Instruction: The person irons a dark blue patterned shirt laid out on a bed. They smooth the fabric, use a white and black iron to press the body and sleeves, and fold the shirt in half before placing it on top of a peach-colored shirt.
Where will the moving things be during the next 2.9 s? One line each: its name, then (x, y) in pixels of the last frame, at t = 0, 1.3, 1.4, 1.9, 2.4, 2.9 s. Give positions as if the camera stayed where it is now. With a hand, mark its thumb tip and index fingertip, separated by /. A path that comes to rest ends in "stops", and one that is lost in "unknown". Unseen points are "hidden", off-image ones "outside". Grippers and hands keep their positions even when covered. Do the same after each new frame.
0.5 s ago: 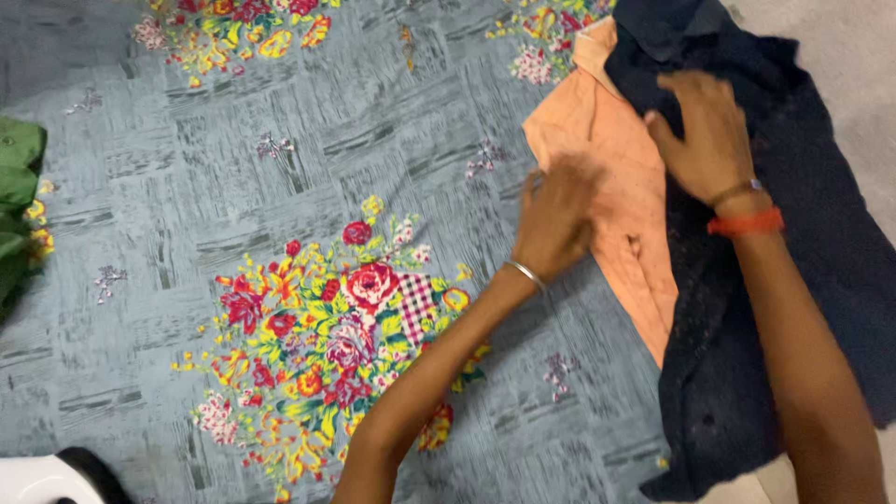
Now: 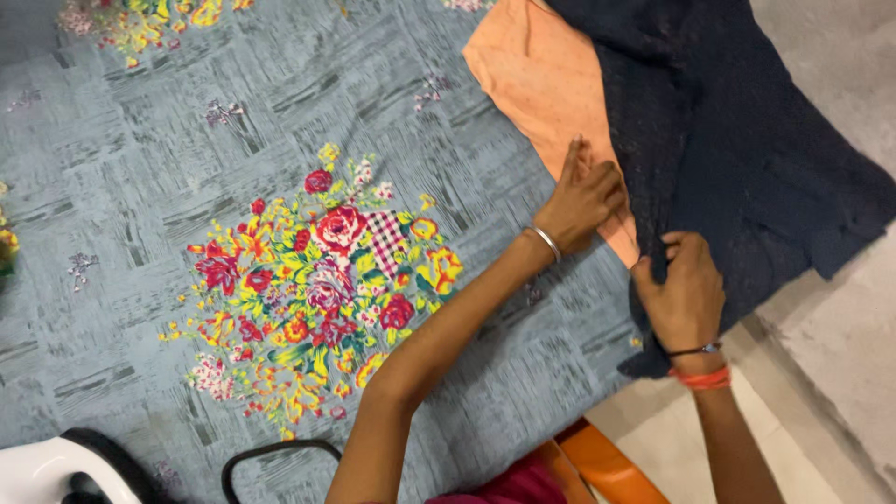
dark blue patterned shirt: (728, 154) (703, 152) (709, 144) (676, 151) (659, 139) (644, 130)
left hand: (599, 210)/(619, 195) (563, 78)/(562, 78) (532, 60)/(540, 68) (509, 47)/(509, 51) (523, 43)/(509, 49) (488, 47)/(472, 55)
right hand: (639, 258)/(666, 240) (625, 85)/(639, 71) (591, 82)/(602, 71) outside outside outside

